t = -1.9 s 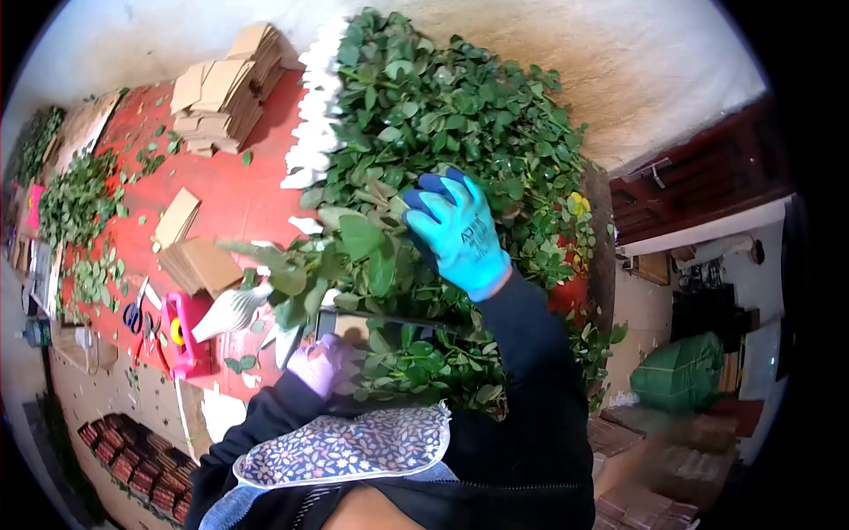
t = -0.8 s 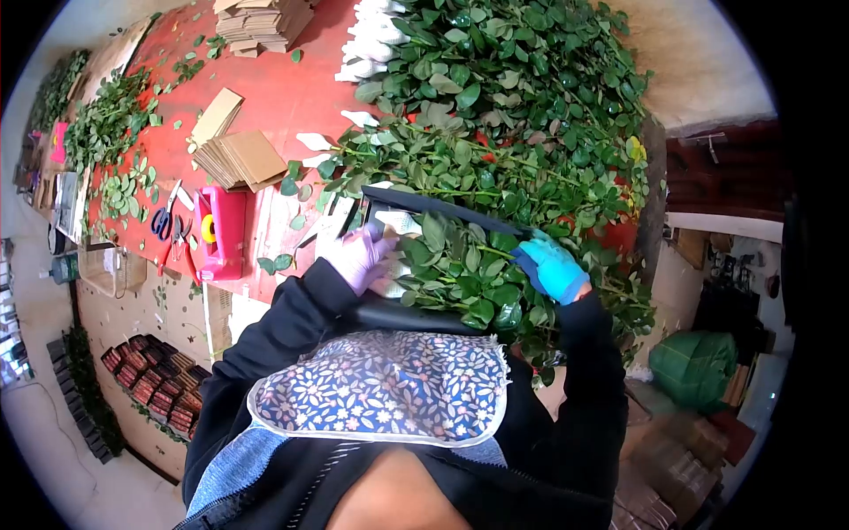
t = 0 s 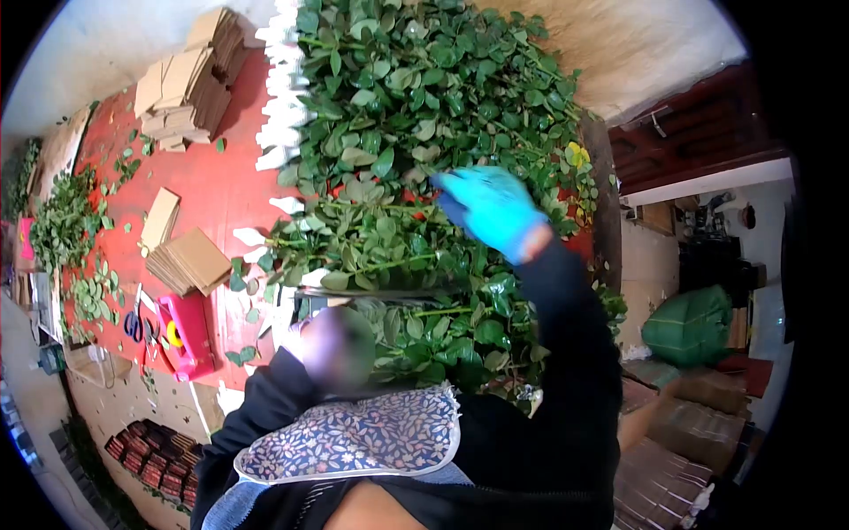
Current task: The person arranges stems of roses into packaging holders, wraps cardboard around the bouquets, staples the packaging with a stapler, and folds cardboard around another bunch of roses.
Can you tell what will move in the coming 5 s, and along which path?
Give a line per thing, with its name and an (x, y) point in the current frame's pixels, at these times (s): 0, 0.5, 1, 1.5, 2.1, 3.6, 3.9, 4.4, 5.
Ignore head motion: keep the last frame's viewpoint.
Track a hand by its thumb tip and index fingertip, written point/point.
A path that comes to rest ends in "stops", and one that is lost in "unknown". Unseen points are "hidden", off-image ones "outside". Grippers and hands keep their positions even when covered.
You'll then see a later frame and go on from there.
long-stemmed pale pink rose: hidden hidden (398, 151) (644, 138) (459, 213) (395, 300) stops
white mesh bud sleeves: hidden hidden hidden hidden hidden (340, 301) (288, 305) (304, 342) (279, 322)
left hand: (356, 340)/(365, 318) (320, 309)/(321, 306) (341, 355)/(339, 342) (332, 352)/(330, 331) (330, 334)/(334, 311) (315, 302)/(323, 296) (267, 306)/(275, 298) (305, 309)/(303, 305) (264, 290)/(271, 293)
right hand: (450, 199)/(447, 186) (399, 135)/(392, 124) (410, 159)/(399, 136) (621, 166)/(614, 151) (501, 257)/(482, 236) (378, 304)/(369, 290) (386, 306)/(377, 289) (384, 312)/(378, 290) (384, 314)/(376, 288)

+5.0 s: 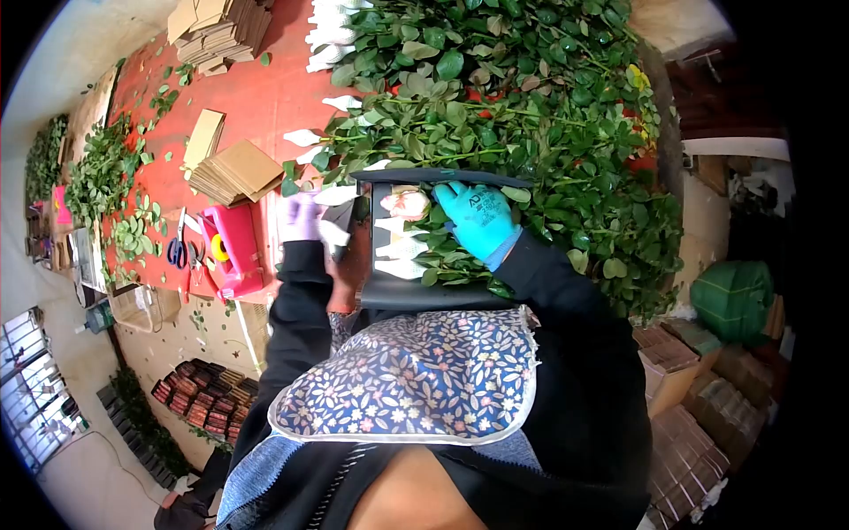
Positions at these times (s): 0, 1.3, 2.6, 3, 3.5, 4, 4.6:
long-stemmed pale pink rose: (462, 209) (461, 214) (479, 191) (479, 191) (479, 191) (479, 191) (471, 195)
white mesh bud sleeves: (330, 231) (378, 254) (335, 252) hidden hidden hidden hidden
left hand: (313, 195)/(322, 198) (385, 253)/(381, 255) (316, 261)/(309, 259) (318, 296)/(336, 278) (384, 278)/(406, 275) (408, 250)/(410, 245) (408, 250)/(417, 236)
right hand: (452, 220)/(442, 188) (453, 246)/(452, 235) (440, 268)/(444, 268) (441, 269)/(445, 267) (443, 255)/(445, 246) (439, 227)/(441, 214) (439, 214)/(442, 199)

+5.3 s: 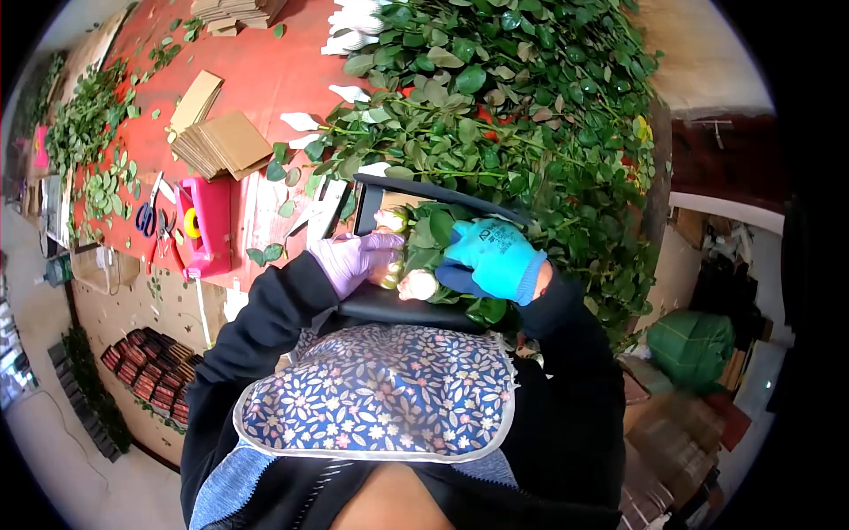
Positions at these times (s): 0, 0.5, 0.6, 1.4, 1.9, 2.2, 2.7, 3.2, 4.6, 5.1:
long-stemmed pale pink rose: (448, 252) (433, 258) (436, 258) (462, 232) (445, 216) (443, 214) (440, 223) (440, 198) hidden hidden
left hand: (373, 268)/(396, 257) (384, 259)/(408, 242) (388, 258)/(406, 240) (385, 256)/(399, 242) (367, 260)/(400, 244) (388, 251)/(411, 236) (398, 235)/(415, 213) (298, 237)/(317, 216) (400, 213)/(414, 202) (369, 249)/(372, 238)
right hand: (452, 270)/(458, 264) (432, 235)/(423, 214) (432, 237)/(426, 215) (456, 238)/(441, 210) (436, 222)/(429, 193) (438, 214)/(429, 190) (439, 237)/(429, 207) (420, 216)/(422, 187) (495, 361)/(490, 339) (524, 234)/(526, 211)

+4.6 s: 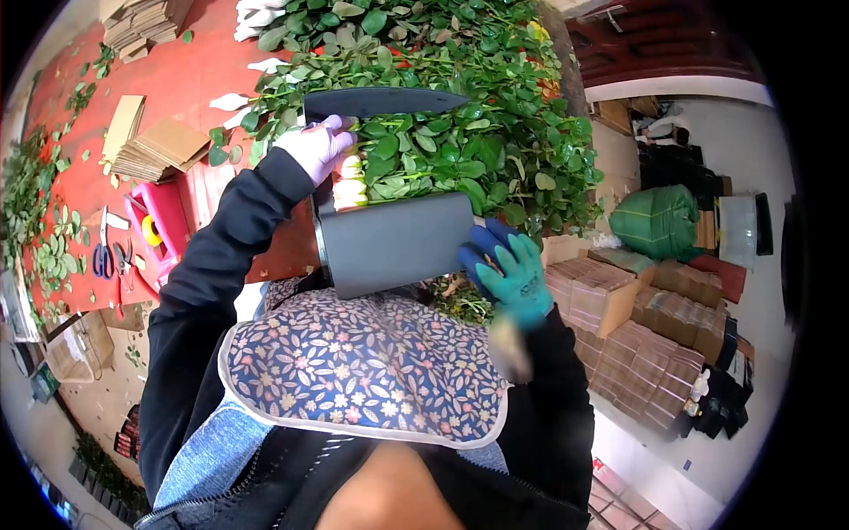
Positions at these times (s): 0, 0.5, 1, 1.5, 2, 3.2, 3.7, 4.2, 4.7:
black corrugated sheet: hidden (385, 161) (388, 186) (360, 180) (365, 185) (389, 177) (396, 178) (401, 171) (407, 177)
brown cardboard rectangle: hidden hidden (161, 150) (141, 156) (148, 152) (351, 185) (364, 176) (369, 171) (385, 169)
left hand: (340, 155)/(350, 141) (315, 190)/(314, 178) (361, 210)/(367, 191) (175, 131)/(136, 120) (147, 159)/(131, 145) (331, 159)/(320, 157) (350, 196)/(334, 172) (353, 191)/(338, 140) (372, 190)/(365, 142)
right hand: (481, 274)/(469, 252) (471, 139)/(466, 115) (386, 179)/(366, 153) (380, 171)/(362, 143) (391, 169)/(366, 139) (374, 211)/(361, 157) (380, 209)/(368, 154) (385, 200)/(366, 148) (387, 196)/(376, 138)

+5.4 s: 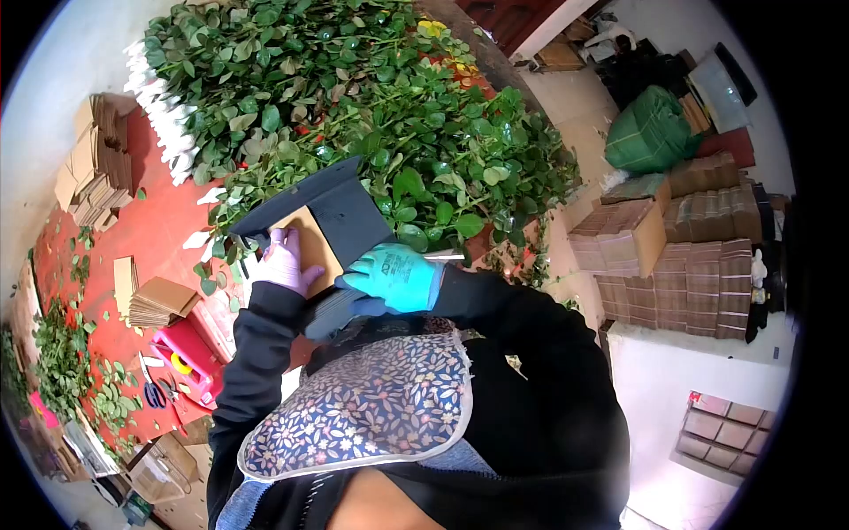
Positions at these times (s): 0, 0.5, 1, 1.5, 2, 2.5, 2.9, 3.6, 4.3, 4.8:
brown cardboard rectangle: (306, 250) (308, 257) (309, 268) (308, 265) (308, 265) (305, 259) (303, 259) (301, 256) (308, 269) (306, 267)
leafy rose with white-netted bud: hidden hidden (234, 32) outside (323, 138) (400, 252) (409, 257) stops
leafy rose with white-netted bud: hidden hidden hidden hidden hidden hidden hidden (298, 93) (303, 132) (303, 132)
leafy rose with white-netted bud: hidden hidden hidden hidden hidden hidden hidden hidden (261, 33) (281, 49)
left hand: (318, 271)/(292, 229) (319, 280)/(290, 237) (320, 287)/(292, 245) (322, 291)/(300, 250) (290, 276)/(297, 250) (298, 285)/(298, 252) (314, 312)/(300, 247) (317, 306)/(298, 241) (327, 322)/(305, 254) (327, 319)/(306, 249)
right hand: (361, 310)/(343, 279) (322, 191)/(302, 177) (229, 34)/(219, 23) outside (415, 91)/(395, 84) (445, 242)/(436, 238) (444, 233)/(431, 228) (297, 82)/(291, 74) (265, 46)/(258, 39) (307, 49)/(292, 47)

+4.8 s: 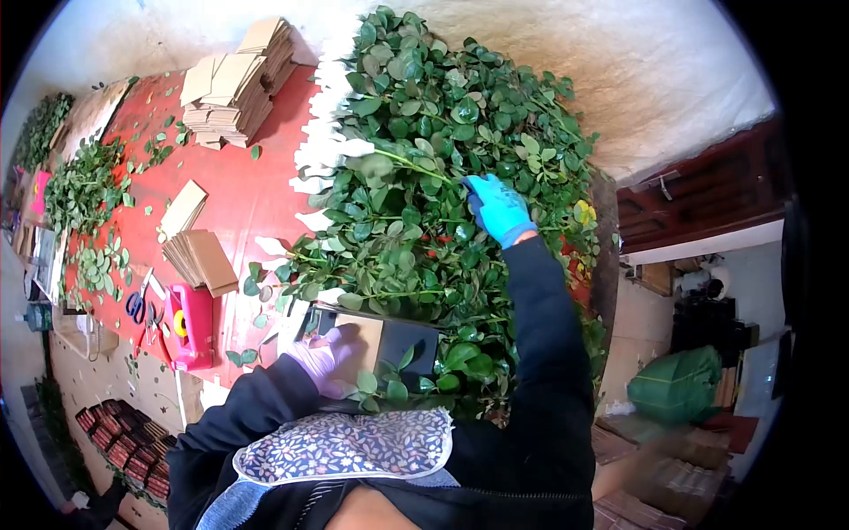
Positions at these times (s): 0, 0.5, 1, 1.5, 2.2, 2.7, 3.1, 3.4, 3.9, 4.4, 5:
leafy rose with white-netted bud: (458, 184) (439, 227) (439, 227) (439, 227) hidden hidden hidden hidden hidden hidden hidden
leafy rose with white-netted bud: hidden hidden (440, 117) (643, 120) (431, 378) (428, 367) (419, 373) (425, 373) (425, 376) (425, 376) hidden
leafy rose with white-netted bud: hidden hidden hidden hidden hidden hidden hidden hidden (438, 162) (426, 260) (375, 377)
left hand: (342, 393)/(364, 341) (342, 392)/(361, 342) (341, 392)/(359, 344) (338, 390)/(358, 340) (335, 385)/(320, 353) (333, 381)/(314, 354) (330, 377)/(336, 349) (339, 380)/(347, 363) (331, 383)/(345, 361) (329, 393)/(351, 364) (337, 379)/(353, 355)
right hand: (473, 199)/(465, 185) (444, 237)/(430, 223) (430, 126)/(436, 116) (604, 137)/(610, 121) (461, 386)/(458, 377) (450, 387)/(451, 377) (445, 383)/(445, 377) (444, 382)/(450, 375) (430, 171)/(432, 155) (469, 241)/(463, 234) (418, 352)/(406, 343)

